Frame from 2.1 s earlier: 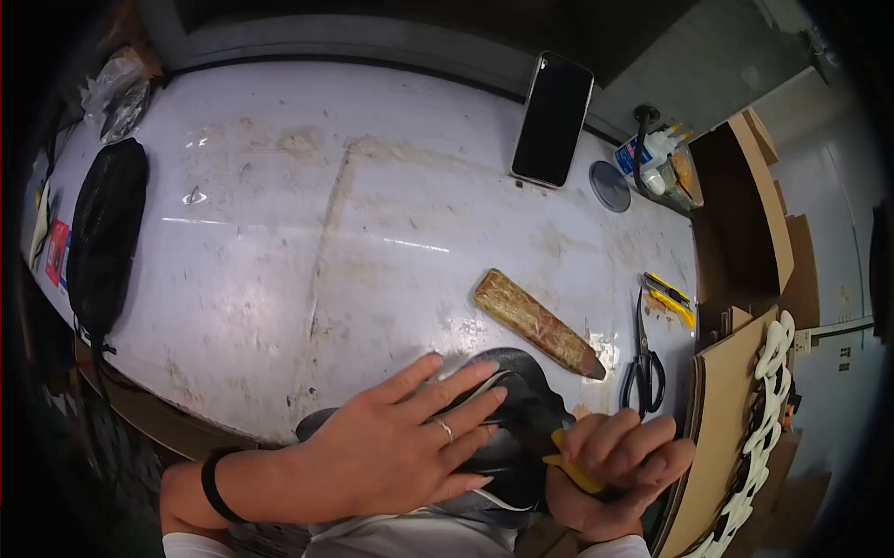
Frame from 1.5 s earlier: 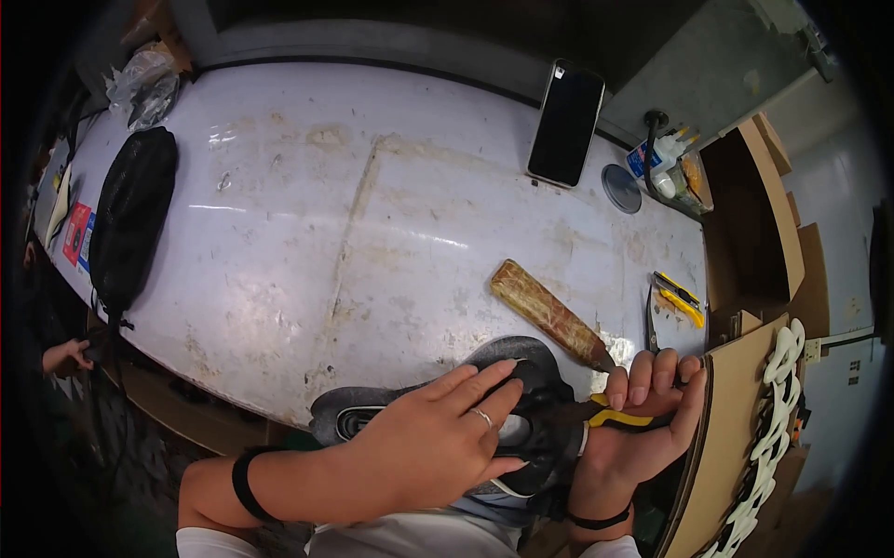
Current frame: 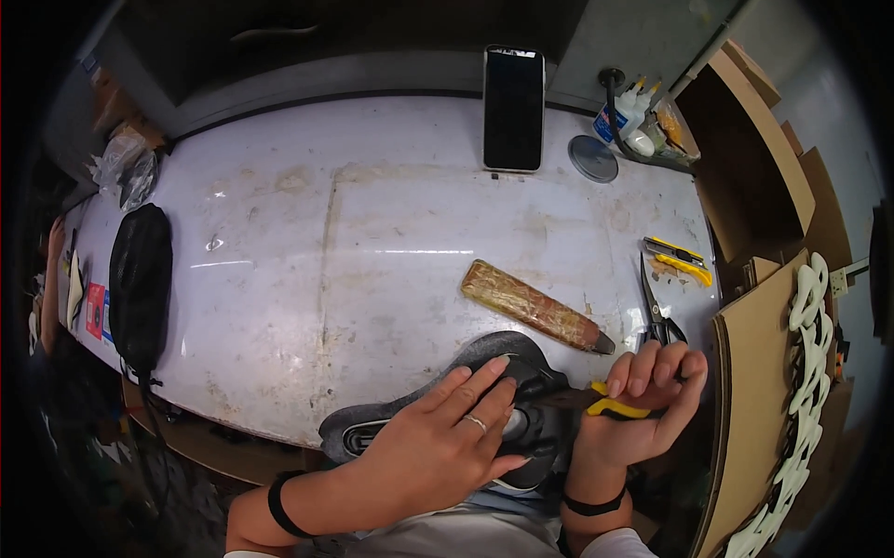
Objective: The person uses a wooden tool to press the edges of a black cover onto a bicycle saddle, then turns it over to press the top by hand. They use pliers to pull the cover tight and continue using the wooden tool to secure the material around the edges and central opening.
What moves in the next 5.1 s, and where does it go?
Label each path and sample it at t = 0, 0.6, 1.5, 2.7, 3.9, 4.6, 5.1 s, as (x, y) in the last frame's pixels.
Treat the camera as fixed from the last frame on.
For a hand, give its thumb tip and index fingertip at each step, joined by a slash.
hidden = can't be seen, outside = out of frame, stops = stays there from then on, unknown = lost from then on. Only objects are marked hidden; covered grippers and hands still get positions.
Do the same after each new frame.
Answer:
black bicycle saddle: (461, 414) (463, 413) (471, 412) (477, 420) (484, 418) (478, 413) (487, 415)
yellow and black pliers: (595, 400) (597, 406) (653, 331) (655, 320) stops
flat wooden tool: (536, 307) (536, 307) (536, 307) (479, 521) (437, 498) (441, 485) (440, 487)
left hand: (513, 462)/(501, 416) (524, 452)/(505, 410) (507, 457)/(500, 421) (430, 462)/(419, 422) (429, 467)/(420, 424) stops
right hand: (703, 366)/(680, 364) (703, 377)/(684, 368) (624, 339)/(644, 304) outside outside outside/(458, 551) outside/(434, 557)

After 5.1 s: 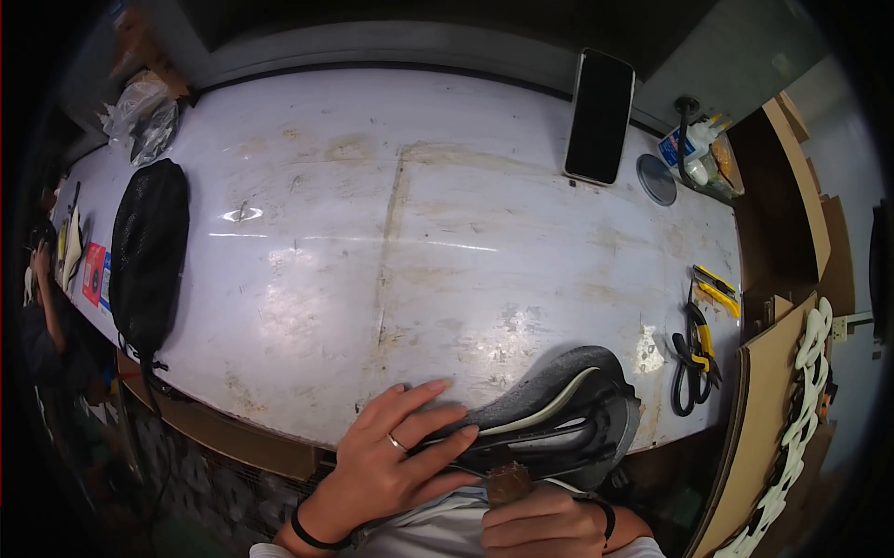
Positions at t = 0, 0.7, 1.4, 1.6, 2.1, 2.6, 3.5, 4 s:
black bicycle saddle: (542, 425) (531, 428) (531, 427) (530, 434) (494, 436) (494, 434) (517, 434) (528, 433)
flat wooden tool: (520, 505) (591, 494) (635, 496) (667, 492) (549, 432) (555, 431) (658, 451) (690, 419)
right hand: outside outside/(581, 533) (629, 534)/(629, 506) (691, 521)/(683, 478) (464, 438)/(487, 424) (468, 451)/(493, 444) (589, 494)/(609, 471) (763, 387)/(735, 398)

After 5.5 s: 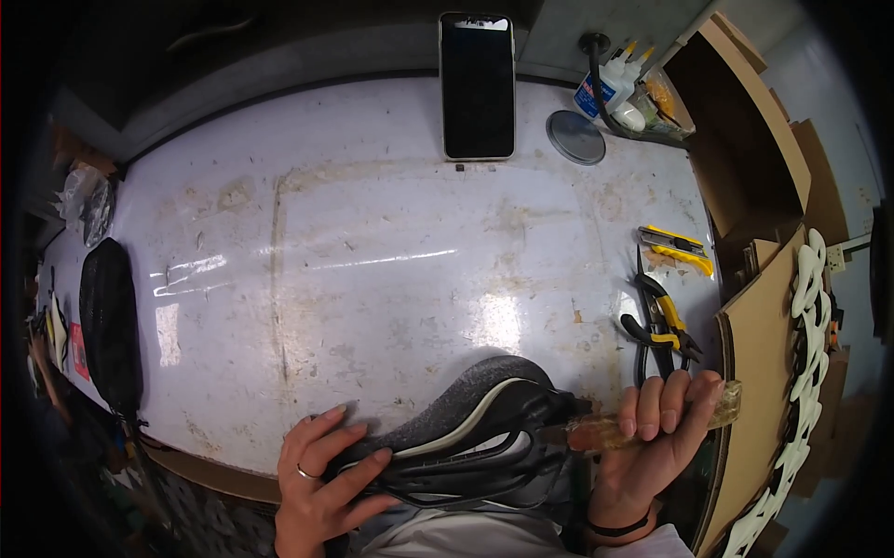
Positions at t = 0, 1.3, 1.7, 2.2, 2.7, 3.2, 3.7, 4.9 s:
black bicycle saddle: (468, 446) (430, 444) (387, 442) (368, 448) (366, 533) (423, 429) (417, 443) (420, 433)
flat wooden tool: (645, 421) (666, 416) (610, 326) stops
left hand: (400, 501)/(384, 459) (368, 486)/(353, 447) (334, 479)/(314, 442) (334, 472)/(320, 435) (260, 452)/(294, 412) (375, 400)/(363, 410) (369, 403)/(345, 420) (374, 412)/(350, 436)
right hand: (723, 387)/(705, 373) (658, 411)/(662, 387) (476, 399)/(484, 379) (426, 484)/(413, 458) outside (516, 405)/(503, 382) (445, 396)/(479, 395) (446, 394)/(473, 404)

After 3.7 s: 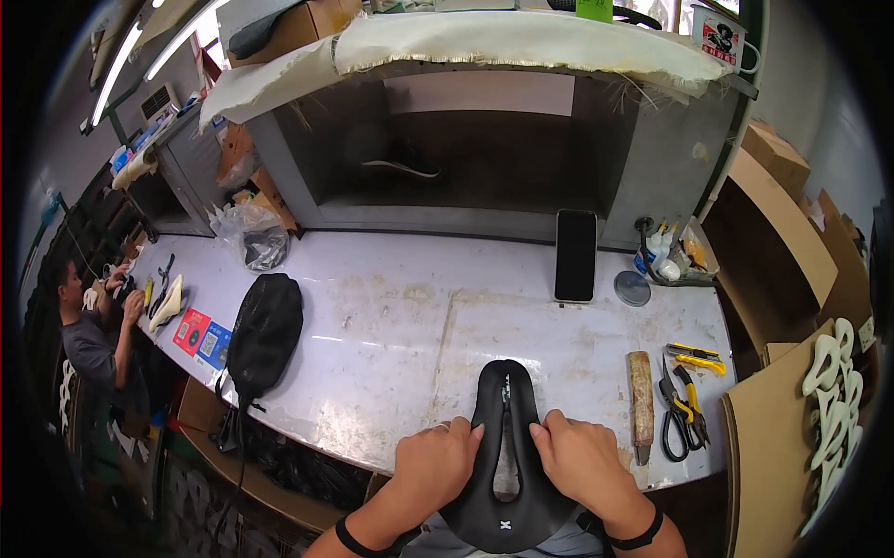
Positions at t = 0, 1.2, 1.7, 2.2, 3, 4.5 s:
black bicycle saddle: (506, 463) (504, 464) (497, 458) (560, 248) (504, 172) (526, 168)
left hand: (482, 432)/(458, 443) (478, 445)/(456, 457) (380, 417)/(377, 423) (377, 412)/(372, 414) (385, 412)/(379, 414) (385, 408)/(381, 411)
right hand: (533, 430)/(553, 438) (530, 440)/(547, 447) (503, 529)/(497, 512) (634, 240)/(626, 234) (449, 194)/(451, 173) (476, 185)/(463, 174)

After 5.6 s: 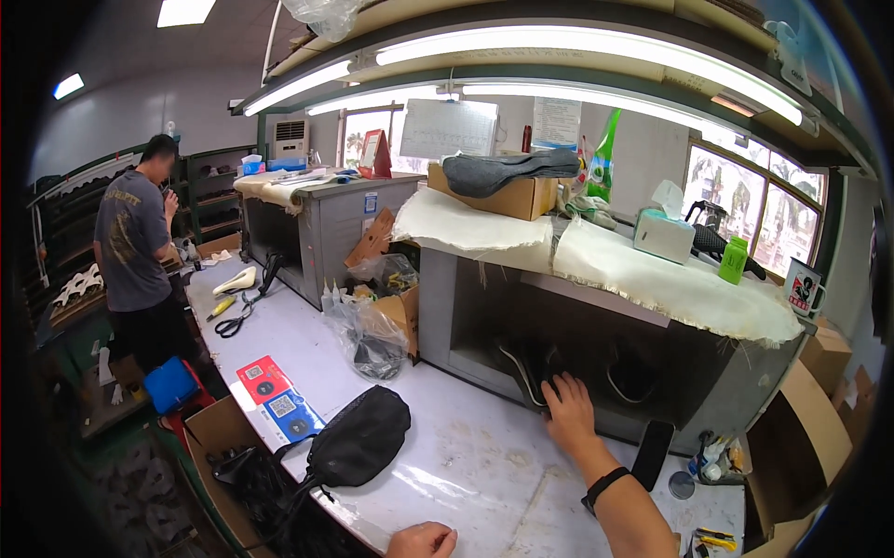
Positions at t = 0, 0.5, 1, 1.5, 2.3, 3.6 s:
black bicycle saddle: (531, 367) (550, 397) outside outside outside outside
left hand: (455, 534)/(448, 534) (454, 536)/(446, 537) (530, 552)/outside outside outside outside
right hand: (548, 413)/(546, 386) (563, 420)/(575, 408) (573, 541)/(566, 545) outside outside outside

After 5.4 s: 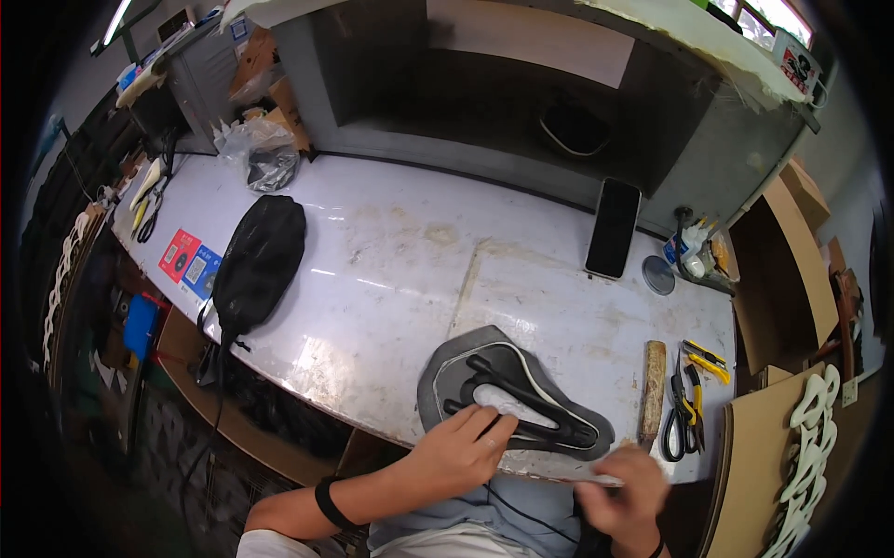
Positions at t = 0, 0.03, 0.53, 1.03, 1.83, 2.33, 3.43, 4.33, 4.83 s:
left hand: (493, 444)/(499, 427) (492, 447)/(496, 430) (504, 434)/(504, 425) (519, 434)/(508, 426) (508, 448)/(508, 437) (497, 445)/(512, 429) (517, 454)/(510, 425) (521, 459)/(532, 438) (536, 465)/(542, 448)
right hand: (576, 487)/(608, 465) (551, 481)/(574, 466) (555, 443)/(563, 448) (550, 432)/(565, 443) (547, 452)/(553, 444) (539, 438)/(551, 424) (566, 446)/(585, 458) (576, 452)/(585, 460) (584, 455)/(589, 455)

